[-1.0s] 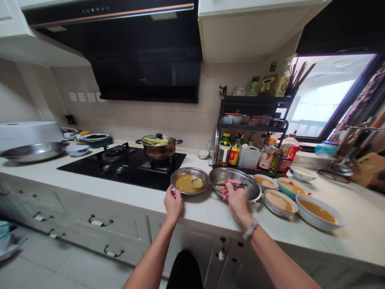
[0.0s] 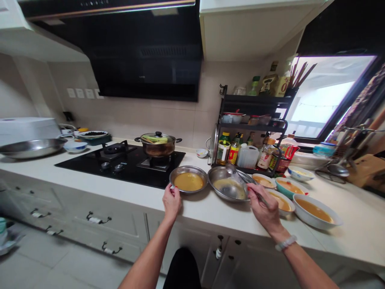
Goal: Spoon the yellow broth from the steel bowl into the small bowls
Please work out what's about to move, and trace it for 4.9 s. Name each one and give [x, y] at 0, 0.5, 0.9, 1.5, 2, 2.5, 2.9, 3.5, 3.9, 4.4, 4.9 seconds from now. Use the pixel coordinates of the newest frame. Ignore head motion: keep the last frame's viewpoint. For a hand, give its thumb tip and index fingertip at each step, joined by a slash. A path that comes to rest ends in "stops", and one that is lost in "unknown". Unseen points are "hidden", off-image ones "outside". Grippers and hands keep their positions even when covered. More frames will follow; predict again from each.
steel ladle: [245, 183] [203, 187] [210, 184] [242, 182] [235, 183] [204, 186] [211, 184] [243, 182] [247, 187] [205, 184] [214, 184]
right hand: [249, 190]/[246, 187] [208, 186]/[207, 186] [219, 178]/[220, 180] [252, 179]/[254, 180] [241, 190]/[237, 185] [211, 182]/[210, 183] [221, 178]/[223, 180] [254, 178]/[256, 180] [249, 195]/[244, 192] [210, 186]/[208, 185] [222, 179]/[224, 181]

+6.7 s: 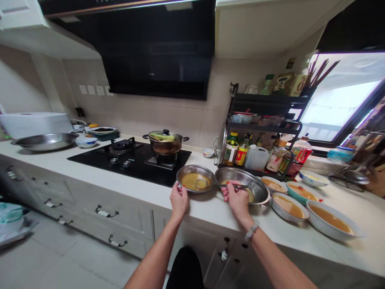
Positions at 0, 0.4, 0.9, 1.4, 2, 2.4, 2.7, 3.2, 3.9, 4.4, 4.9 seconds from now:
steel ladle: [219, 185] [227, 184] [255, 185] [251, 185] [212, 184] [219, 186] [226, 185] [254, 183] [234, 186] [215, 187] [224, 185]
right hand: [227, 179]/[227, 183] [237, 180]/[237, 182] [266, 182]/[266, 183] [256, 191]/[253, 187] [216, 185]/[215, 185] [227, 181]/[226, 184] [234, 181]/[236, 182] [265, 180]/[267, 182] [242, 189]/[238, 186] [223, 182]/[221, 185] [234, 181]/[235, 183]

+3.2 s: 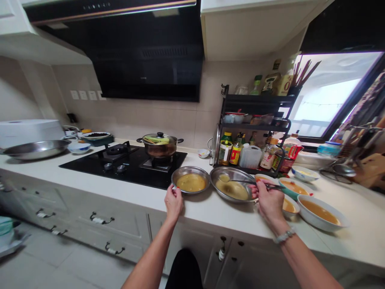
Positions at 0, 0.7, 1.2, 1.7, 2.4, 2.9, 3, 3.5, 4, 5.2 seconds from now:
steel ladle: [245, 181] [227, 185] [209, 187] [217, 185] [251, 189] [227, 190] [220, 190] [208, 188] [216, 188] [218, 189]
right hand: [256, 178]/[258, 180] [234, 187]/[231, 185] [215, 182]/[215, 184] [226, 180]/[228, 182] [256, 190]/[255, 188] [232, 197]/[229, 191] [224, 194]/[222, 190] [213, 187]/[213, 188] [226, 185]/[228, 186] [222, 192]/[220, 190]

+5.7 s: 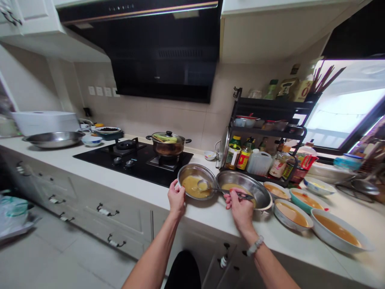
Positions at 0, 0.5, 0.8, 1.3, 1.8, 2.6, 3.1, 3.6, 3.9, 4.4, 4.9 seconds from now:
steel ladle: [223, 191] [237, 190] [257, 193] [248, 194] [221, 195] [239, 191] [263, 201] [232, 197] [220, 198] [225, 194] [245, 192]
right hand: [231, 188]/[231, 190] [247, 186]/[251, 188] [266, 192]/[267, 193] [254, 202]/[251, 197] [227, 194]/[227, 195] [250, 189]/[254, 190] [270, 207]/[266, 204] [240, 203]/[236, 199] [226, 198]/[224, 197] [236, 193]/[236, 194] [257, 190]/[260, 192]

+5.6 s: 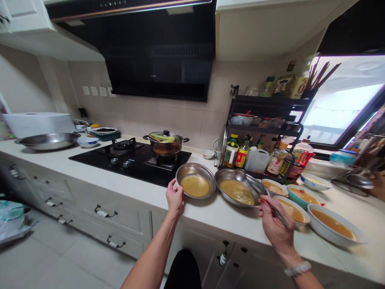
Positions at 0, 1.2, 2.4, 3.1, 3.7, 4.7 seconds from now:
steel ladle: [262, 195] [223, 193] [255, 197] [215, 196] [222, 194] [256, 197]
right hand: [262, 203]/[260, 197] [231, 192]/[231, 193] [261, 202]/[258, 199] [221, 196]/[219, 196] [231, 191]/[233, 192] [259, 205]/[258, 200]

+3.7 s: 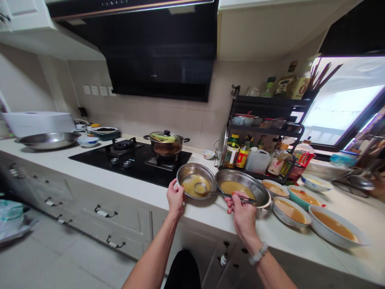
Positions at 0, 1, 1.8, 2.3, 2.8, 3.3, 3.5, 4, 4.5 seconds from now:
steel ladle: [223, 194] [258, 198] [215, 194] [222, 193] [240, 191] [258, 197] [257, 196] [219, 196] [221, 194]
right hand: [233, 192]/[234, 193] [261, 206]/[259, 201] [223, 193]/[221, 194] [230, 192]/[230, 193] [252, 189]/[254, 191] [264, 202]/[261, 199] [259, 206]/[255, 201] [224, 199]/[222, 196] [229, 193]/[229, 193]

